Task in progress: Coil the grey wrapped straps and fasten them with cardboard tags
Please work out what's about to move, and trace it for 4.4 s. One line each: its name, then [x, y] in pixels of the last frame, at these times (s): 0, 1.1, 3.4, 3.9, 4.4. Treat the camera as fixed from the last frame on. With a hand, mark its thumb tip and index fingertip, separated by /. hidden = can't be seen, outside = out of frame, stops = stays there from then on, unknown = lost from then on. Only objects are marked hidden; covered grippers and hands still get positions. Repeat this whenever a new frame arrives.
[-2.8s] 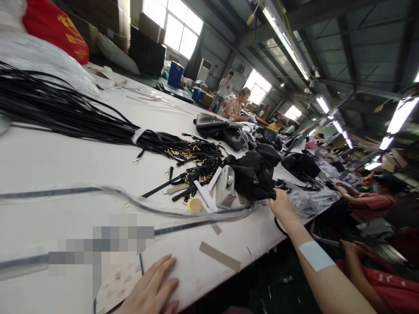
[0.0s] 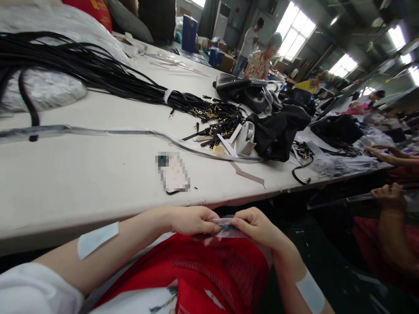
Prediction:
grey wrapped strap with gold clasps: [225, 228] [227, 214] [207, 181] [225, 207] [215, 189]
left hand: [227, 234]/[216, 244] [220, 211]/[213, 225] unknown
right hand: [226, 222]/[239, 238] [237, 210]/[234, 209] [204, 228]/[196, 229] [228, 219]/[226, 203] unknown

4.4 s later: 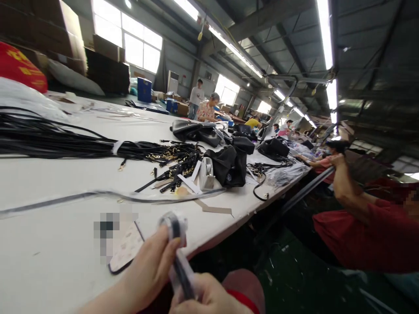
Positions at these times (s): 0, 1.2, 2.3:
grey wrapped strap with gold clasps: [175, 244] [187, 264] [184, 266]
left hand: [177, 237]/[179, 249] [184, 236]/[191, 265] [182, 246]/[185, 250]

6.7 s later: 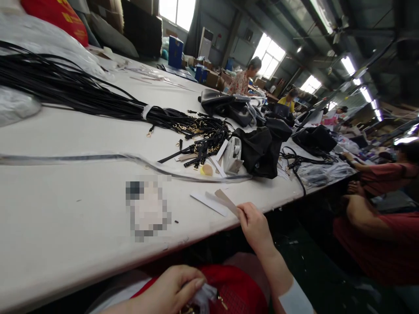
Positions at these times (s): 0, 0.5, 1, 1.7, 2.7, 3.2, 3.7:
grey wrapped strap with gold clasps: [203, 297] [188, 309] [188, 311] [188, 313] outside outside outside
cardboard tag strip: [228, 203] [218, 289] [220, 310] outside [206, 288] [203, 302] [197, 301]
left hand: [208, 279]/[205, 297] [203, 270]/[199, 293] [203, 271]/[198, 294] [204, 279]/[205, 286] [205, 292]/[196, 310] [203, 305]/[199, 292] [206, 312]/[200, 311]
right hand: [240, 209]/[237, 211] [247, 296]/[243, 299] outside outside [203, 285]/[200, 290] [201, 302]/[202, 301] [201, 298]/[203, 302]

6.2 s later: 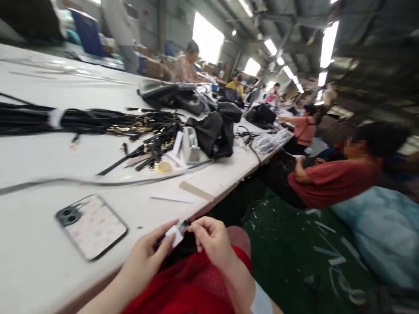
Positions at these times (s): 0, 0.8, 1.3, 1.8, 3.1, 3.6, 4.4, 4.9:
grey wrapped strap with gold clasps: [175, 234] [167, 241] [182, 237] [239, 168] hidden hidden hidden hidden
grey wrapped strap with gold clasps: [92, 181] [92, 181] [92, 181] [92, 181] outside [178, 257] [265, 214] [219, 230]
cardboard tag strip: [174, 234] [167, 237] [177, 245] [236, 171] hidden hidden hidden hidden
left hand: [173, 236]/[175, 225] [169, 235]/[175, 223] [178, 249]/[188, 227] [159, 232]/[160, 217] outside outside [242, 266]/[235, 229] [202, 242]/[201, 260]
right hand: [191, 225]/[187, 232] [172, 245]/[174, 258] [169, 250]/[167, 250] [230, 172]/[230, 167] unknown

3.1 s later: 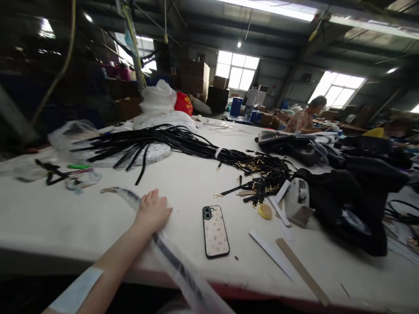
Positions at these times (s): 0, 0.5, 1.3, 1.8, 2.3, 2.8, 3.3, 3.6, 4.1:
grey wrapped strap with gold clasps: [167, 253] outside hidden outside outside outside outside outside outside
left hand: [167, 208]/[165, 199] [136, 266]/[154, 242] outside outside outside outside outside outside outside

